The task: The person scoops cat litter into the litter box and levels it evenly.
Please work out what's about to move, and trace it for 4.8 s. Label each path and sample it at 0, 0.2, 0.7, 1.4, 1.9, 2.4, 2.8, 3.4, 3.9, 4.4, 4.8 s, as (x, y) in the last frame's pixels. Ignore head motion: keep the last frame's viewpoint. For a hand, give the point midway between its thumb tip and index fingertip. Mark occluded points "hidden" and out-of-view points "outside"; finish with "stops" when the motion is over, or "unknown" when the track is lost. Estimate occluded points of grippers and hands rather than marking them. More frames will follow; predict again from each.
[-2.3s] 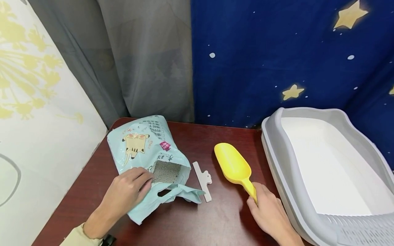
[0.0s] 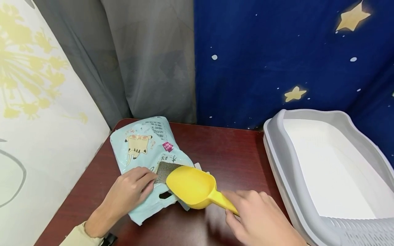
yellow plastic scoop: (198, 191) (196, 190) (190, 187) (184, 183) (182, 181) (181, 180) (181, 179) (185, 185) (188, 188) (190, 190) (194, 195)
right hand: (222, 209) (222, 209) (217, 203) (206, 197) (201, 195) (198, 191) (196, 190) (204, 203) (207, 209) (210, 210) (216, 216)

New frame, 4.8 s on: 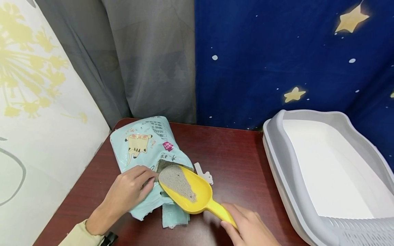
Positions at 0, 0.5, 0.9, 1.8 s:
yellow plastic scoop: (193, 194) (201, 203) (216, 201) (255, 190)
right hand: (216, 215) (225, 227) (242, 230) (279, 224)

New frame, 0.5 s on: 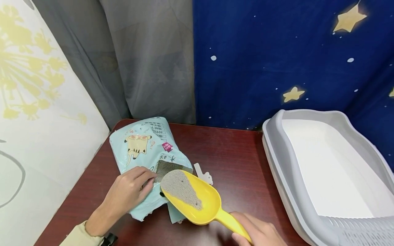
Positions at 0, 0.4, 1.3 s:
yellow plastic scoop: (200, 203) (215, 201) (254, 190)
right hand: (225, 227) (242, 230) (278, 224)

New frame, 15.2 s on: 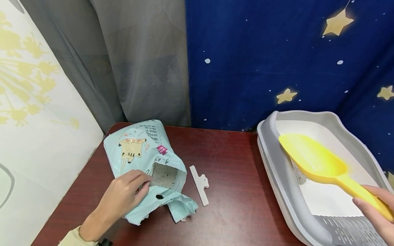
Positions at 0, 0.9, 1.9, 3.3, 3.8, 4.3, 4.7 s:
yellow plastic scoop: (324, 167) (271, 172) (240, 169) (217, 197) (201, 204) (195, 197) (192, 194)
right hand: (357, 193) (297, 198) (263, 192) (247, 216) (232, 222) (223, 215) (219, 209)

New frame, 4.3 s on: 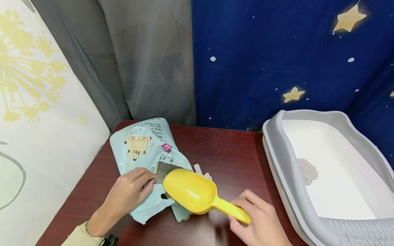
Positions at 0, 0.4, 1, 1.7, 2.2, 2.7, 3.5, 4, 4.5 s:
yellow plastic scoop: (199, 195) (196, 192) (191, 189) (191, 188) (189, 188) (189, 188) (184, 186) (183, 185) (181, 183)
right hand: (227, 214) (223, 208) (212, 200) (214, 195) (212, 196) (210, 199) (206, 201) (202, 200) (199, 198)

